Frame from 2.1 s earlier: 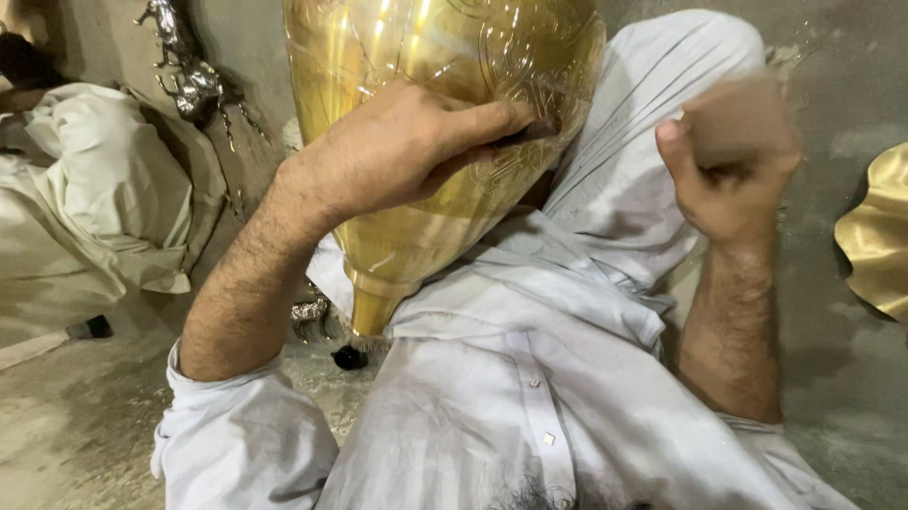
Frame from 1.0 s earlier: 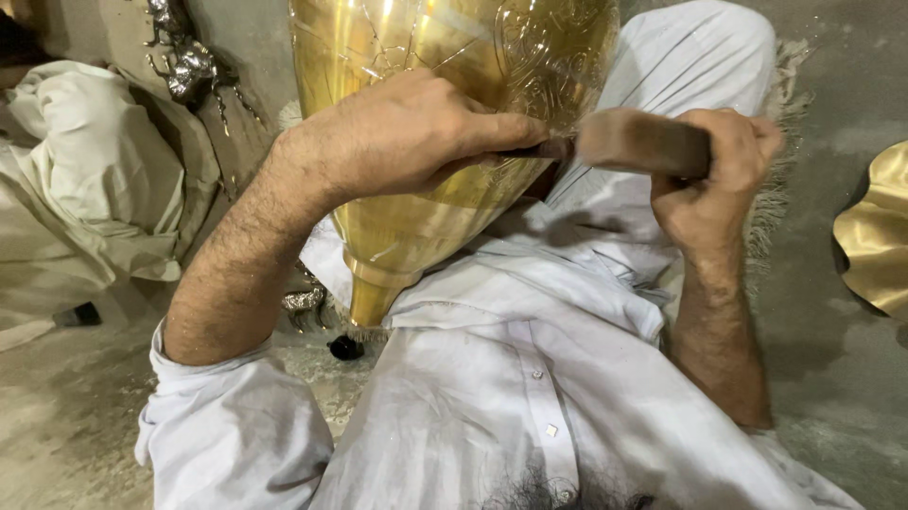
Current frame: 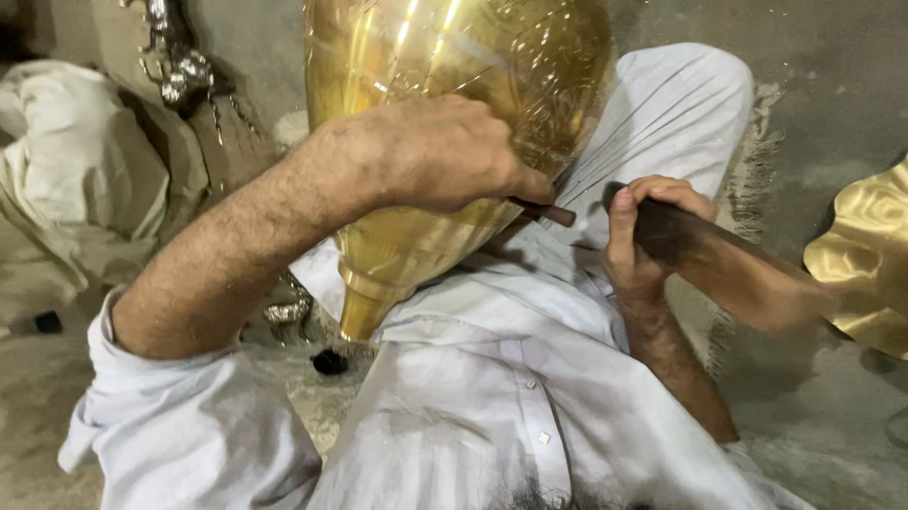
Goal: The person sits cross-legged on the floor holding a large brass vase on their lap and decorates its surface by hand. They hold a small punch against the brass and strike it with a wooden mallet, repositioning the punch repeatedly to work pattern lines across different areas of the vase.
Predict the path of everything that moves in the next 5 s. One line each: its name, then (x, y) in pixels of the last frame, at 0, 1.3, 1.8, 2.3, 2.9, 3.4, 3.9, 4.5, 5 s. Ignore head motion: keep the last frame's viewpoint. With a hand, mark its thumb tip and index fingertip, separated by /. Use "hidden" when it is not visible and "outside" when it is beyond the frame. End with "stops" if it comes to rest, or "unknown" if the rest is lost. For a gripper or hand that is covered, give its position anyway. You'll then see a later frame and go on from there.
large brass vase: (447, 99) (449, 101) (451, 109) (445, 105) (424, 67) (502, 150) (480, 130) (451, 111) (449, 106)
small metal punch: (546, 213) hidden (470, 164) (489, 142) (464, 188) (467, 141) (492, 88) (514, 56) (524, 53)
wooden mallet: (717, 262) (525, 138) outside outside (482, 82) (449, 74) (407, 78) hidden hidden
left hand: (495, 179)/(544, 192) (508, 205)/(499, 181) (499, 168)/(462, 146) (514, 146)/(476, 131) (486, 166)/(468, 147) (495, 126)/(479, 91) (505, 127)/(487, 71) (521, 114)/(496, 37) (521, 114)/(516, 27)
right hand: (605, 186)/(632, 183) (687, 68)/(602, 15) outside outside (625, 2)/outside outside outside outside outside/(666, 0)

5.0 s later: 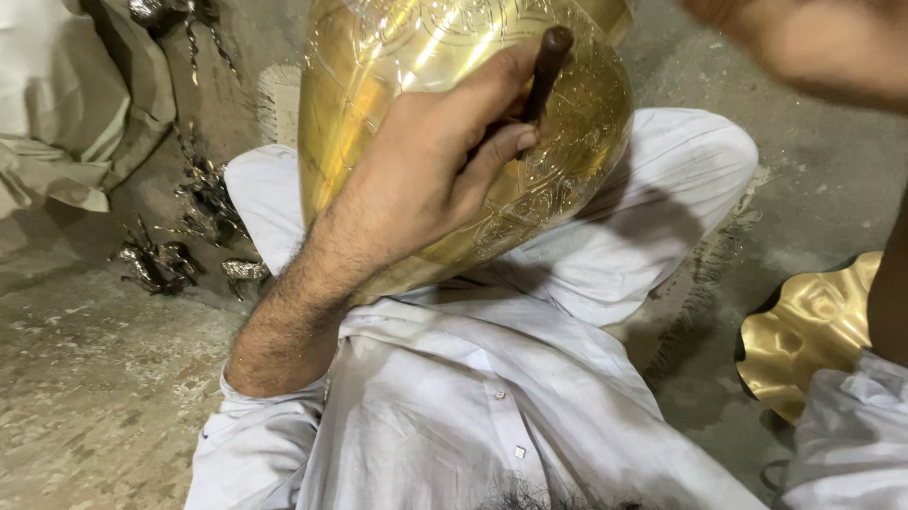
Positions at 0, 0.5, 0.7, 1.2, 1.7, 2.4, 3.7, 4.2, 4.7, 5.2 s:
small metal punch: (543, 78) (544, 83) (527, 83) (519, 95) (521, 112) (514, 119) (528, 104) (396, 50) (437, 99) (547, 92)
wooden mallet: hidden (767, 74) (755, 84) hidden hidden (653, 50) (732, 76) (717, 64) (749, 163) (758, 108)
left hand: (527, 138)/(541, 49) (528, 138)/(547, 30) (509, 142)/(520, 41) (504, 149)/(507, 74) (494, 161)/(514, 85) (492, 171)/(508, 95) (504, 161)/(514, 97) (422, 92)/outside (453, 147)/(431, 68) (513, 150)/(527, 80)
right hand: (693, 27)/(699, 39) (696, 38)/(704, 57) (685, 49)/(696, 68) (676, 46)/(686, 70) (672, 52)/(686, 80) (673, 60)/(689, 93) (672, 98)/(689, 76) (678, 96)/(703, 44) (650, 156)/(678, 155) (680, 113)/(713, 101)

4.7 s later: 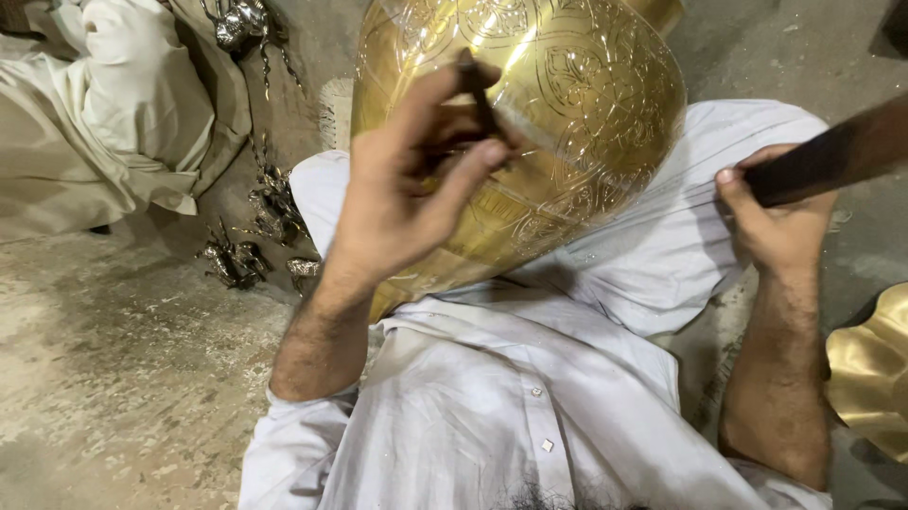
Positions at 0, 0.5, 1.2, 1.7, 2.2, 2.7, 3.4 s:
large brass vase: (504, 125) (499, 128) (495, 139) (497, 133) (494, 135) (495, 119) (490, 112)
small metal punch: (482, 102) (595, 89) (611, 104) (605, 87) (585, 104) (588, 94) (581, 105)
wooden mallet: (837, 156) (850, 93) hidden hidden (732, 58) (716, 35) (680, 39)
left hand: (498, 149)/(477, 72) (560, 149)/(572, 78) (576, 151)/(604, 80) (565, 142)/(584, 63) (563, 141)/(579, 67) (565, 137)/(576, 58) (564, 139)/(585, 71)
right hand: (716, 152)/(749, 150) (752, 103)/(794, 89) (770, 125)/(789, 95) (764, 116)/(783, 75) (761, 110)/(782, 59) (767, 97)/(798, 26) (764, 94)/(793, 15)

